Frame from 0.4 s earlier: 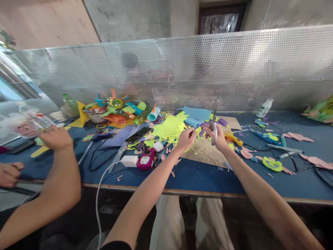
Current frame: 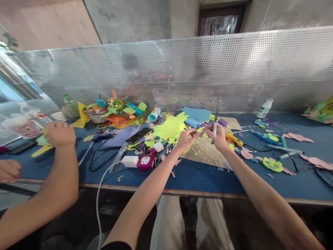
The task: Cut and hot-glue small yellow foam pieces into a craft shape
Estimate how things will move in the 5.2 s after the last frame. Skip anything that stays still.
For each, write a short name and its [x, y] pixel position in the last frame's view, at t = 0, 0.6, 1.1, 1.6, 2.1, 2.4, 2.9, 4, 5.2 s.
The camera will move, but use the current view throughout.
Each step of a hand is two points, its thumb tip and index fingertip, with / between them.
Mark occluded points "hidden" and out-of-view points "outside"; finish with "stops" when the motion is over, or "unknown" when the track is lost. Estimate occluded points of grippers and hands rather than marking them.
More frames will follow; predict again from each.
metal scissors: [215, 124] [214, 126] [213, 125] [213, 125] [211, 127] [210, 128] [210, 129] [208, 128] [203, 132]
small yellow foam cutout: [200, 130] [200, 128] [199, 128] [199, 129] [201, 129] [200, 131] [200, 132] [198, 130] [190, 123]
left hand: [200, 134]/[199, 135] [196, 130]/[196, 132] [198, 131]/[196, 127] [197, 130]/[197, 129] [200, 134]/[199, 131] [199, 133]/[199, 133] [201, 135]/[199, 139] [201, 134]/[199, 138] [191, 125]/[192, 128]

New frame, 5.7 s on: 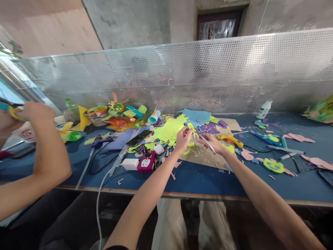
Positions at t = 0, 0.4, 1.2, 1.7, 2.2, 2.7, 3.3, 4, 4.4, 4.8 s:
metal scissors: [203, 138] [204, 139] [205, 139] [203, 138] [201, 138] [198, 136] [196, 135] stops
small yellow foam cutout: [191, 126] [190, 128] [191, 128] [191, 128] [190, 128] [190, 127] [197, 132] [205, 132] [199, 135] [199, 133]
left hand: [192, 129]/[191, 135] [193, 129]/[190, 136] [193, 130]/[189, 136] [193, 131]/[190, 137] [194, 130]/[190, 137] [193, 129]/[193, 132] [201, 136]/[199, 136] [195, 147]/[191, 144] [194, 136]/[193, 138] [189, 133]/[191, 130]

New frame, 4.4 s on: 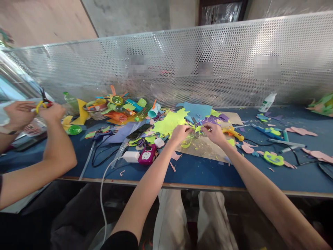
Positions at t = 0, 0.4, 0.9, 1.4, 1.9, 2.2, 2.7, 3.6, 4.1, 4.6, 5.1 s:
left hand: [194, 130]/[193, 132] [189, 126]/[191, 124] [190, 127]/[192, 124] [195, 127]/[196, 129] [196, 127]/[196, 130] [196, 127]/[197, 128] [190, 124]/[190, 121] [197, 127]/[199, 125] [197, 126]/[196, 127] [194, 127]/[197, 123] [196, 130]/[198, 125]
right hand: [203, 128]/[202, 130] [203, 129]/[203, 129] [205, 132]/[202, 127] [203, 131]/[198, 131] [207, 124]/[207, 119] [203, 126]/[202, 128] [203, 127]/[202, 128] [207, 122]/[204, 127] [203, 126]/[203, 130] [206, 125]/[204, 130] [208, 128]/[205, 119]

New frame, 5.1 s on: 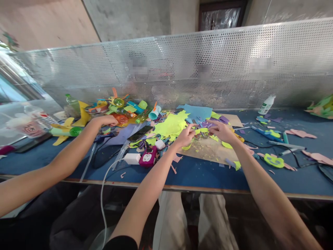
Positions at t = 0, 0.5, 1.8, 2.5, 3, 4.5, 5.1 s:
yellow hot glue gun: [235, 135] [235, 135] [235, 135] [235, 135] [230, 132] [216, 128] [216, 128]
small yellow foam cutout: [197, 131] [202, 142] [204, 135] [201, 133] [199, 131] stops
left hand: [197, 132]/[198, 127] [202, 142]/[201, 133] [205, 137]/[202, 141] [203, 135]/[200, 136] [200, 133]/[199, 132] [196, 132]/[197, 131] [195, 132]/[197, 130]
right hand: [209, 130]/[206, 121] [211, 140]/[210, 137] [206, 138]/[209, 137] [208, 129]/[207, 133] [225, 136]/[234, 134] [211, 130]/[219, 135] [212, 131]/[220, 135]

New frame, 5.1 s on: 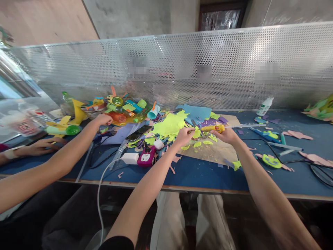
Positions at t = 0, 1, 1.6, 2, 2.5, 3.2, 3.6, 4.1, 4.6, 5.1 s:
yellow hot glue gun: [215, 128] [211, 131] [209, 131] [210, 131] [224, 122] [233, 132] stops
small yellow foam cutout: [197, 133] [194, 128] [195, 127] [195, 127] [191, 127] [195, 130] [197, 131] [198, 133] stops
small yellow foam piece: [208, 143] [208, 143] [208, 143] [208, 143] [208, 143] [206, 142] [206, 137] [204, 133] stops
left hand: [194, 132]/[196, 130] [192, 128]/[194, 129] [193, 128]/[196, 129] [193, 128]/[196, 129] [190, 126]/[192, 126] [193, 128]/[194, 128] [195, 130]/[195, 129] [197, 132]/[198, 131] stops
right hand: [211, 131]/[219, 135] [206, 134]/[212, 138] [204, 134]/[215, 139] [204, 134]/[215, 138] [227, 117]/[223, 129] [206, 144]/[208, 142] [206, 141]/[208, 139] [204, 134]/[206, 136] [204, 134]/[206, 135] [203, 133]/[203, 134]

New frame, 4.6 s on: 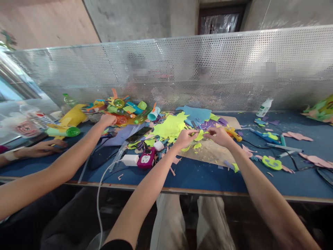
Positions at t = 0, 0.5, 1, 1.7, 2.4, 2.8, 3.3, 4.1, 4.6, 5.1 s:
small yellow foam cutout: [199, 135] [199, 135] [205, 127] [204, 128] [202, 128] stops
small yellow foam piece: [204, 133] [204, 132] [210, 125] [208, 126] [207, 127] stops
small yellow foam piece: [197, 146] [197, 146] [198, 144] [196, 130] [195, 130] [193, 128] [192, 127] [192, 129] [193, 129] [195, 130]
left hand: [199, 134]/[200, 133] [199, 134]/[200, 132] [202, 147]/[198, 145] [197, 131]/[197, 136] [198, 130]/[195, 137] [197, 130]/[196, 127] [196, 128]/[195, 130] [196, 129]/[196, 132] [195, 130]/[195, 129] [198, 131]/[197, 135]
right hand: [204, 135]/[206, 136] [204, 135]/[203, 136] [212, 127]/[212, 127] [209, 128]/[209, 128] [208, 129]/[207, 129] [207, 128]/[206, 129] [205, 130]/[204, 130] [205, 130]/[205, 125] [207, 128]/[206, 122] [204, 130]/[204, 130]

